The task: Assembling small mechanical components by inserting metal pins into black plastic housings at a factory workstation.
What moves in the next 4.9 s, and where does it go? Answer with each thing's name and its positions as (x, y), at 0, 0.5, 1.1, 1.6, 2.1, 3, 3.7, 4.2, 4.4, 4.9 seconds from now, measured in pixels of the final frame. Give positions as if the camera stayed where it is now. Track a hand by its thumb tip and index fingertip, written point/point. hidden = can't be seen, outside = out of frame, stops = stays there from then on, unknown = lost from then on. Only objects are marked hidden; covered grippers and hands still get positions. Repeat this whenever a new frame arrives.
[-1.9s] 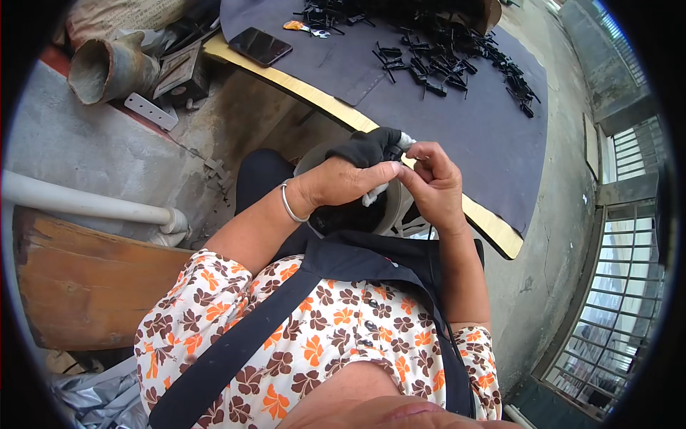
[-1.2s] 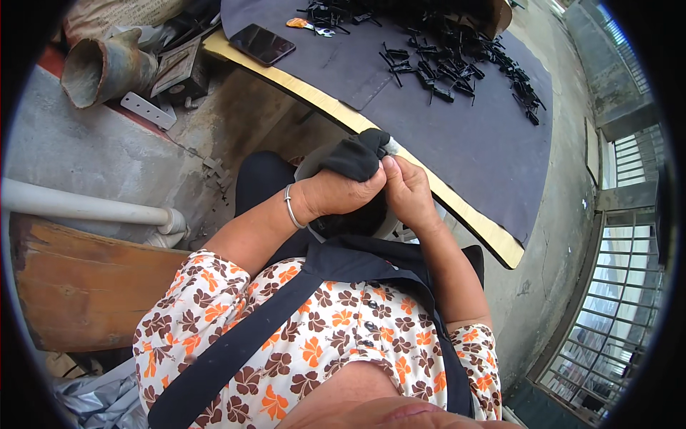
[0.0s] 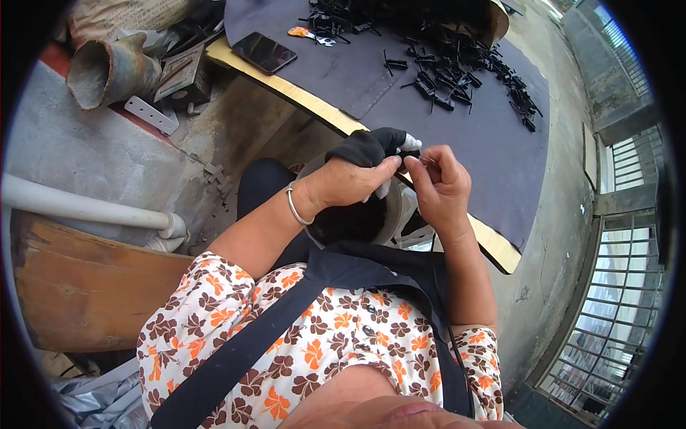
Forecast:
thin metal hand tool: (418, 159) (418, 159) (419, 159) (401, 184) (408, 171) (556, 155) (492, 73) (477, 77) (478, 103) (482, 154)
heap of black plastic parts: (450, 64) (450, 64) (450, 64) (450, 64) (450, 64) (450, 64) (429, 85) (430, 108) (434, 135) (444, 129)
black plastic housing: (408, 153) (404, 160) (406, 154) (398, 165) (403, 171) hidden hidden hidden hidden hidden
left hand: (397, 159)/(406, 144) (398, 165)/(407, 149) (400, 158)/(405, 138) (395, 162)/(402, 148) (403, 178)/(409, 169) outside (409, 45)/(397, 31) (439, 69)/(438, 51) (447, 96)/(453, 81) (452, 90)/(455, 81)
right hand: (409, 159)/(420, 164) (409, 164)/(411, 174) (418, 161)/(407, 167) (408, 186)/(409, 182) (405, 174)/(407, 189) (552, 152)/(545, 157) (491, 76)/(487, 84) (476, 79)/(474, 88) (476, 107)/(474, 116) (482, 157)/(480, 158)

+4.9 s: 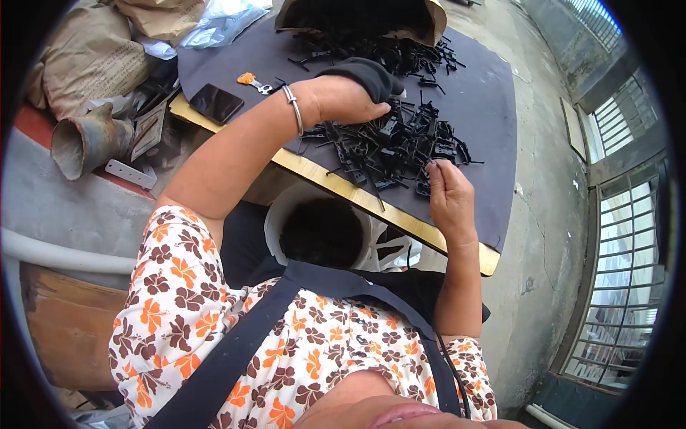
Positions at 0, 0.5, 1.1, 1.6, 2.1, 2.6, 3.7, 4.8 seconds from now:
thin metal hand tool: (433, 162) (420, 178) (403, 200) (375, 203) (378, 200) (376, 209) (365, 215) (369, 225)
black plastic housing: hidden hidden (392, 185) (366, 205) (368, 197) (359, 205) (355, 209) hidden
left hand: (387, 105)/(391, 93) (402, 168)/(392, 157) (386, 191)/(396, 171) (361, 217)/(374, 195) (367, 208)/(371, 180) (356, 216)/(369, 198) (353, 220)/(364, 203) (350, 194)/(365, 195)
right hand: (432, 165)/(433, 166) (414, 181)/(417, 182) (390, 199)/(404, 206) (373, 210)/(377, 223) (379, 203)/(373, 210) (368, 214)/(370, 216) (362, 217)/(367, 226) (368, 230)/(374, 227)

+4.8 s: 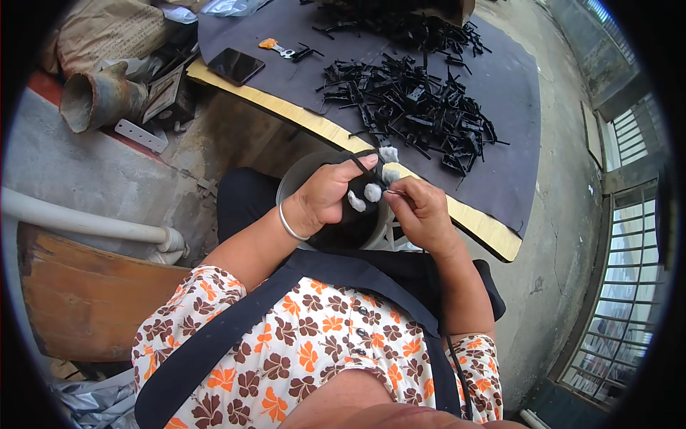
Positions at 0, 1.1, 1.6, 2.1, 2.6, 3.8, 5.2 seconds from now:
thin metal hand tool: (391, 191) hidden (385, 184) (391, 186) hidden (415, 169) (399, 181)
black plastic housing: (367, 167) hidden (368, 162) (384, 183) (379, 177) hidden hidden
black plastic housing: hidden hidden hidden hidden hidden (403, 168) (385, 176)
left hand: (373, 157)/(388, 160) (379, 187)/(397, 163) (369, 173)/(381, 145) (381, 192)/(403, 179) (377, 189)/(389, 171) (394, 170)/(402, 155) (382, 185)/(394, 172)
right hand: (389, 196)/(396, 194) (387, 174)/(384, 190) (392, 189)/(393, 181) (388, 188)/(396, 178) (379, 182)/(380, 196) (405, 171)/(413, 174) (394, 181)/(397, 187)

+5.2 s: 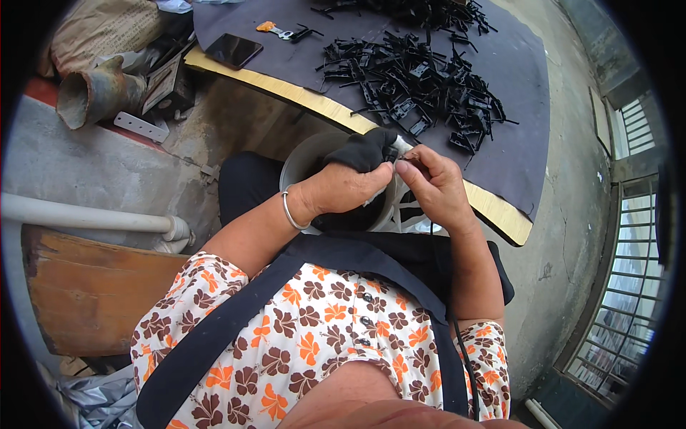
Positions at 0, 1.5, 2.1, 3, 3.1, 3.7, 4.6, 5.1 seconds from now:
black plastic housing: hidden (401, 157) (396, 154) (388, 149) (391, 153) (386, 152) hidden hidden
black plastic housing: hidden hidden hidden hidden hidden hidden (398, 136) (401, 159)
left hand: (388, 165)/(400, 151) (404, 167)/(416, 145) (395, 163)/(410, 142) (387, 159)/(399, 134) (390, 162)/(401, 138) (385, 169)/(391, 156) (390, 146)/(402, 127) (376, 170)/(401, 145)
right hand: (400, 160)/(403, 167) (407, 158)/(413, 167) (399, 155)/(394, 169) (405, 164)/(409, 158) (403, 163)/(408, 160) (390, 156)/(391, 168) (400, 155)/(400, 122) (414, 147)/(411, 145)

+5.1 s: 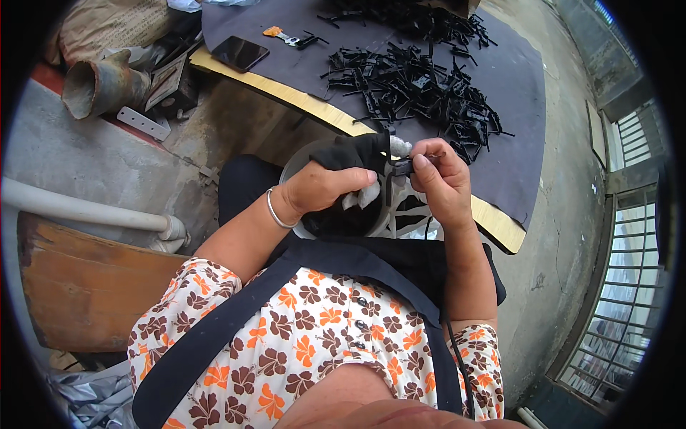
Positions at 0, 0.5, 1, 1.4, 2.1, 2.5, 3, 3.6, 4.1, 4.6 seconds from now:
black plastic housing: (400, 167) (386, 180) (377, 177) (332, 151) (304, 136) (295, 147) (299, 149) (304, 152) (298, 151) (304, 160)
left hand: (377, 176)/(401, 154) (381, 163)/(389, 166) (374, 179)/(371, 174) (327, 163)/(335, 162) (306, 155)/(306, 156) (295, 158)/(296, 148) (306, 164)/(305, 158) (304, 165)/(304, 162) (299, 158)/(305, 145) (301, 168)/(306, 166)
right hand: (413, 156)/(410, 154) (399, 173)/(398, 163) (369, 198)/(375, 184) (332, 171)/(334, 167) (323, 137)/(333, 154) (309, 144)/(315, 162) (320, 149)/(322, 167) (315, 151)/(317, 170) (332, 176)/(335, 169) (317, 166)/(327, 174)

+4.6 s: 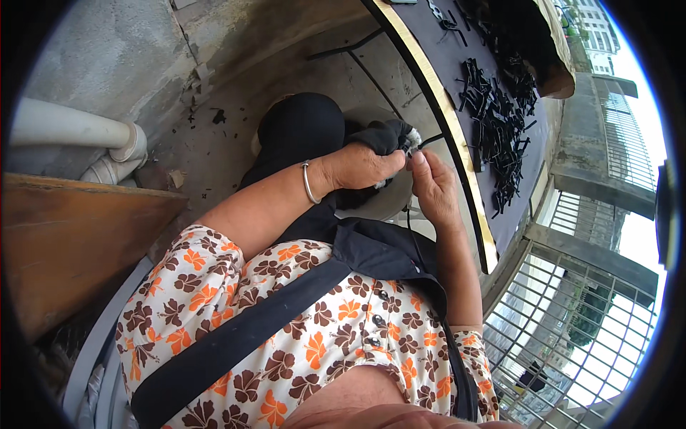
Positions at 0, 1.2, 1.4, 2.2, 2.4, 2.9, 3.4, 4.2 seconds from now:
thin metal hand tool: (411, 154) (442, 190) (447, 196) (475, 192) (467, 191) (447, 190) (465, 189) hidden
black plastic housing: hidden (459, 178) (436, 189) (473, 195) (468, 188) (466, 180) (462, 184) (447, 172)
left hand: (403, 154)/(405, 153) (418, 159)/(421, 167) (444, 171)/(448, 181) (472, 204)/(480, 193) (463, 194)/(473, 185) (467, 190)/(471, 172) (460, 197)/(461, 192) (443, 183)/(450, 171)
right hand: (411, 157)/(411, 166) (455, 189)/(464, 174) (448, 198)/(456, 181) (472, 194)/(466, 200) (471, 196)/(460, 198) (449, 194)/(447, 185) (460, 190)/(465, 189) (453, 174)/(444, 180)

